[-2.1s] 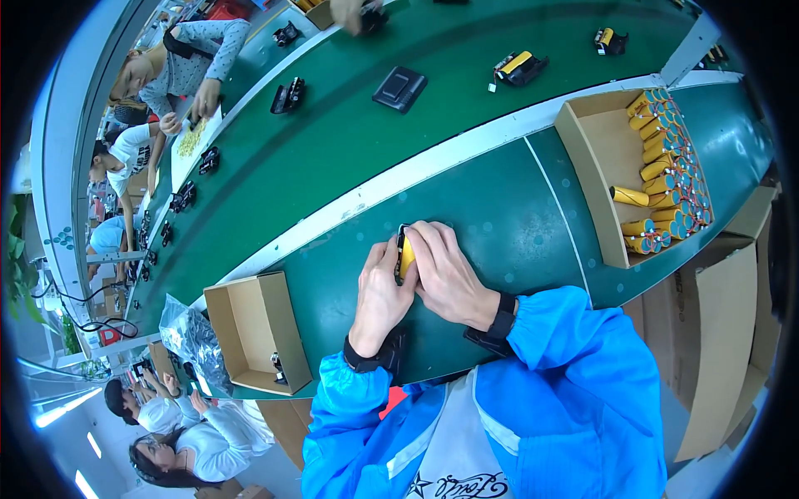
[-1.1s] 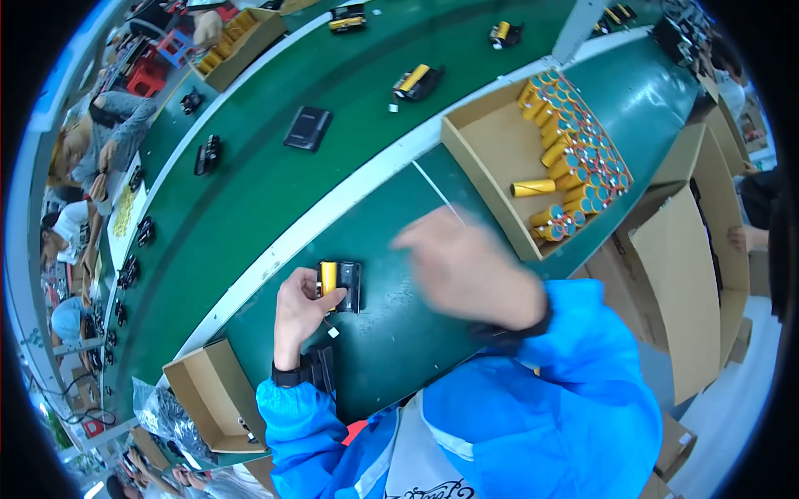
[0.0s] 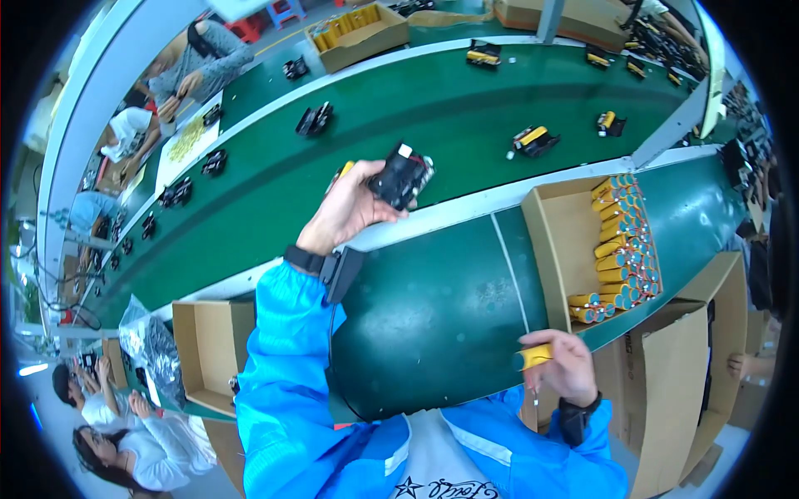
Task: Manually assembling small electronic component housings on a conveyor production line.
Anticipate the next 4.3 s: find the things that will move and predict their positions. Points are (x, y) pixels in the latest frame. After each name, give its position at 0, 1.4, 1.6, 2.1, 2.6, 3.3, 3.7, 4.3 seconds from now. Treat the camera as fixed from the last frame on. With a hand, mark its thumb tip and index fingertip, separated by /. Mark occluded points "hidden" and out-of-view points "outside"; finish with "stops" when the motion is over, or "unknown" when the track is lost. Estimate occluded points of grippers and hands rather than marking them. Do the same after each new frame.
black plastic housing: (401, 178) (357, 313) (357, 313) (385, 328) (385, 313) (373, 315) stops
yellow cylindrical battery: (536, 357) (410, 359) (415, 366) (439, 360) (409, 352) (407, 354) (410, 348) (428, 322)
left hand: (382, 165)/(401, 172) (412, 354)/(412, 344) (409, 357)/(411, 349) (392, 330)/(395, 301) (391, 322)/(375, 292) (380, 326)/(369, 300) (380, 322)/(369, 303) (391, 326)/(372, 307)
right hand: (558, 344)/(525, 342) (424, 364)/(402, 355) (419, 366)/(398, 356) (428, 334)/(420, 343) (399, 324)/(392, 328) (385, 314)/(384, 310) (386, 309)/(386, 305) (433, 330)/(423, 316)

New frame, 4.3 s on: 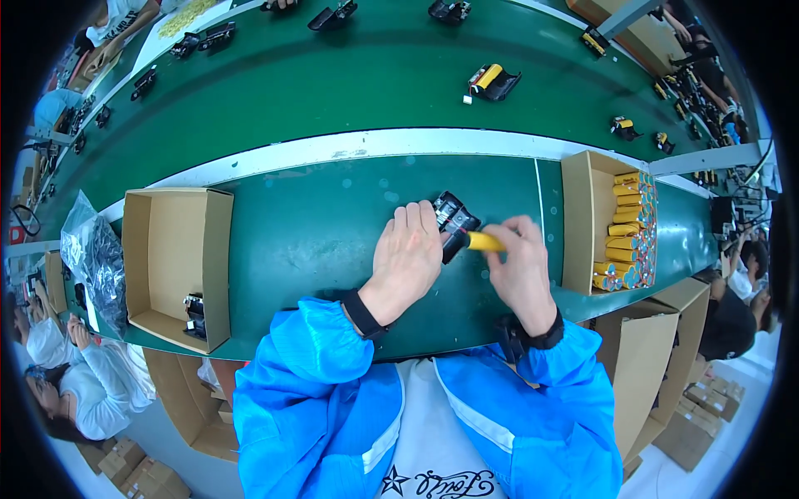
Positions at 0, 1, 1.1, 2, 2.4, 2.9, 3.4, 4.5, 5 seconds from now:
black plastic housing: (452, 221) (442, 214) (443, 215) (436, 218) (433, 217) (449, 210) (472, 217) (472, 66) (472, 66)
yellow cylindrical battery: (487, 242) (453, 218) (455, 220) (438, 220) (434, 217) (445, 206) (466, 206) (463, 61) (463, 61)
black plastic housing: (332, 16) (332, 16) (332, 16) (332, 16) (332, 16) (332, 16) (332, 16) (332, 16) outside
yellow cylindrical battery: hidden hidden hidden hidden hidden hidden hidden (664, 254) (625, 265)
left hand: (443, 237)/(427, 208) (420, 253)/(426, 210) (418, 255)/(427, 219) (413, 251)/(421, 216) (426, 251)/(423, 209) (443, 226)/(420, 206) (463, 231)/(440, 214) (439, 27)/(426, 14) (440, 8)/(439, 7)
right hand: (490, 253)/(484, 233) (438, 238)/(438, 215) (440, 239)/(438, 216) (429, 243)/(440, 204) (432, 244)/(441, 201) (441, 239)/(454, 194) (489, 246)/(500, 208) (685, 273)/(679, 273) (643, 228)/(639, 224)

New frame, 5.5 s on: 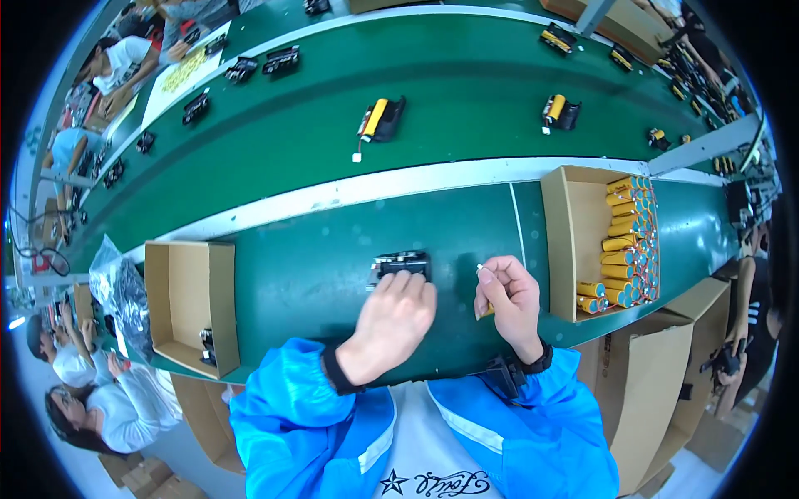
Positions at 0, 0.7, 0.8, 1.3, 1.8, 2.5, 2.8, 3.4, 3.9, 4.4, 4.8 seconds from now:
black plastic housing: (401, 268) (444, 256) (441, 257) (443, 257) (443, 258) (442, 250) (428, 251) (418, 259) (413, 261) (405, 264) (403, 268)
yellow cylindrical battery: (486, 308) (431, 312) (434, 312) (439, 310) (442, 299) (445, 268) (427, 265) (416, 262) (410, 261) (403, 260) (397, 263)
left hand: (422, 310)/(418, 301) (413, 278)/(396, 246) (406, 280)/(393, 248) (412, 279)/(395, 262) (415, 278)/(392, 259) (408, 277)/(389, 255) (387, 292)/(382, 259) (372, 297)/(382, 272) (379, 295)/(380, 278) (393, 279)/(379, 245) (393, 277)/(372, 235)
right hand: (483, 271)/(480, 275) (419, 267)/(423, 261) (412, 270)/(414, 264) (413, 266)/(413, 261) (437, 311)/(435, 293) (415, 291)/(415, 274) (401, 292)/(392, 275) (389, 290)/(390, 263) (387, 289)/(396, 254) (398, 283)/(390, 241) (397, 288)/(381, 241)

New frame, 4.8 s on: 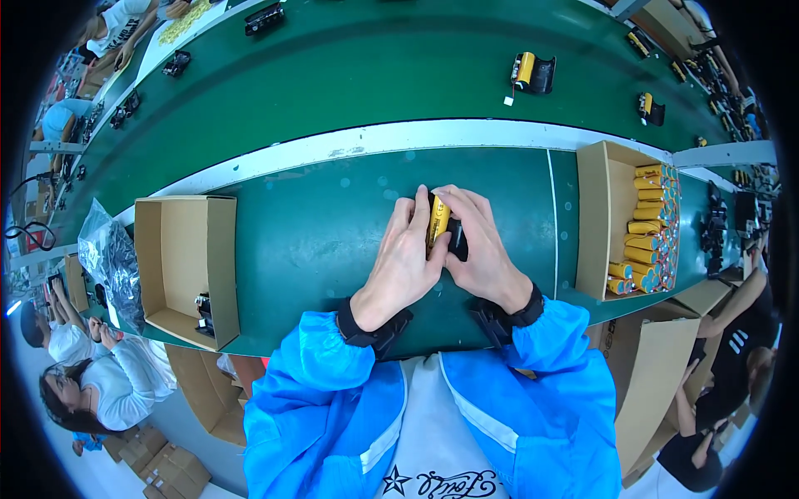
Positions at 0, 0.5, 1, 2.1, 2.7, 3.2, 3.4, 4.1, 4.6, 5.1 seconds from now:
black plastic housing: (444, 227) (474, 200) (489, 157) hidden (488, 84) stops
yellow cylindrical battery: (438, 221) (464, 196) (472, 147) (459, 75) stops
black plastic housing: (205, 314) (205, 314) (205, 314) (204, 334) (358, 242) (457, 229) (457, 229) (444, 232) (446, 216) (448, 214)
yellow cylindrical battery: hidden hidden (632, 271) (617, 323) (531, 301) (509, 300) (500, 299) (468, 296) (453, 275) (451, 274)
left hand: (445, 236)/(424, 186) (459, 219)/(452, 179) (476, 166)/(464, 125) (196, 343)/(200, 318) (332, 259)/(324, 227) (484, 282)/(483, 257) (465, 292)/(466, 279) (431, 243)/(425, 193) (431, 238)/(419, 191) (429, 232)/(421, 200)
right hand: (445, 248)/(439, 193) (469, 248)/(476, 200) (630, 269)/(640, 264) (654, 302)/(633, 278) (541, 259)/(521, 285) (482, 277)/(483, 289) (464, 288)/(459, 289) (463, 252)/(451, 262) (442, 223)/(442, 217) (436, 219)/(435, 215)

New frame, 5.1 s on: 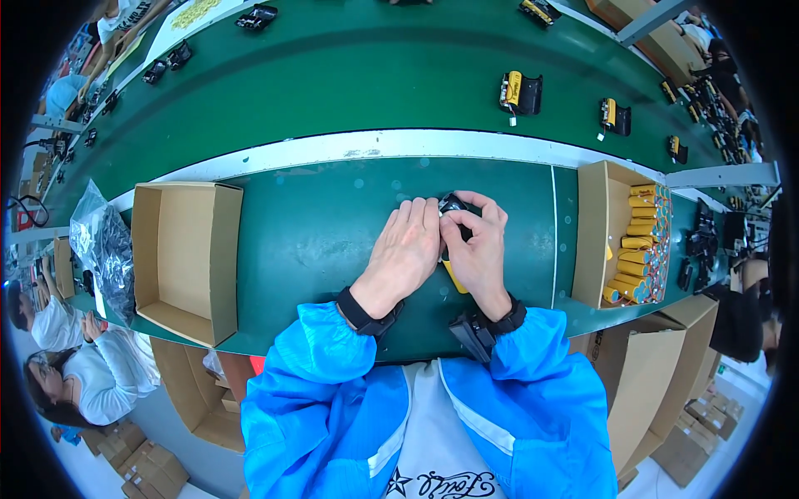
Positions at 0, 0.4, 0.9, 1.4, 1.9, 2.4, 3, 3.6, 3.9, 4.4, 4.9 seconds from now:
black plastic housing: (454, 218) (453, 221) (452, 219) (449, 213) (440, 217) (426, 223) (424, 222) (455, 233) (492, 217) (502, 70) (502, 70)
yellow cylindrical battery: (456, 276) (455, 271) (493, 221) (465, 223) (448, 225) (448, 229) (428, 227) (459, 222) (485, 203) (491, 62) (491, 62)
black plastic housing: hidden hidden hidden hidden hidden hidden outside outside outside outside (421, 15)
yellow cylindrical battery: (609, 251) (609, 251) (609, 251) (609, 251) (609, 251) (609, 251) (609, 251) (609, 251) (603, 233) (625, 256) (571, 286)
left hand: (436, 234)/(431, 203) (440, 235)/(429, 205) (449, 234)/(429, 201) (439, 232)/(425, 200) (424, 240)/(418, 197) (410, 260)/(423, 223) (387, 256)/(404, 225) (430, 234)/(422, 208) (452, 219)/(441, 190) (436, 33)/(424, 27) (417, 37)/(412, 38)
right hand: (444, 222)/(443, 218) (451, 239)/(456, 225) (485, 240)/(491, 213) (449, 245)/(467, 212) (435, 242)/(446, 213) (432, 251)/(441, 217) (404, 243)/(435, 201) (439, 252)/(465, 209) (621, 239)/(622, 226) (646, 255)/(648, 224) (632, 268)/(604, 242)

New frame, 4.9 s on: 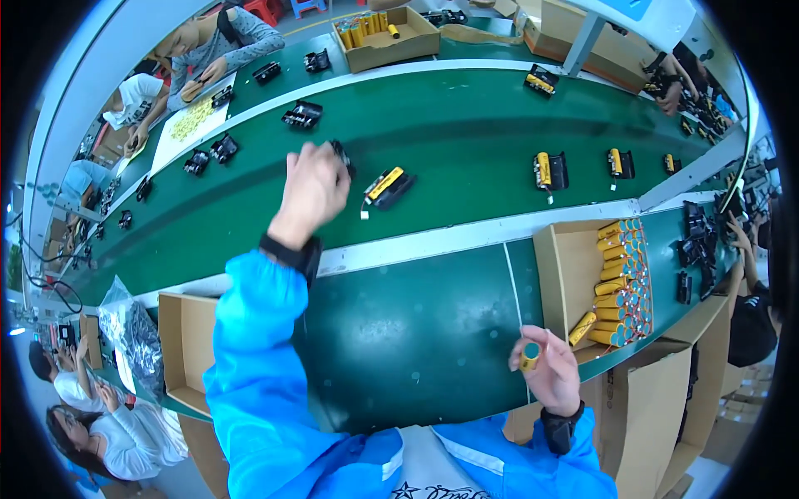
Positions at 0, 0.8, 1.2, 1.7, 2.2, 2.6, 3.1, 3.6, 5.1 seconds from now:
black plastic housing: (338, 160) (371, 326) (388, 342) (395, 327) (391, 325) (394, 324) (400, 327) (393, 323) (348, 333)
yellow cylindrical battery: (529, 358) (448, 388) (449, 381) (432, 362) (436, 358) (436, 352) (458, 331) (447, 307) (381, 316)
left hand: (339, 182)/(336, 184) (415, 368)/(412, 362) (387, 344)/(394, 318) (393, 338)/(382, 310) (392, 336)/(380, 316) (395, 334)/(381, 316) (399, 336)/(381, 317) (397, 335)/(377, 317) (341, 359)/(343, 337)
right hand: (551, 350)/(526, 328) (421, 370)/(409, 371) (423, 354)/(419, 359) (400, 324)/(401, 319) (393, 324)/(392, 321) (399, 321)/(399, 314) (433, 347)/(430, 331) (406, 342)/(405, 322) (348, 348)/(353, 320)

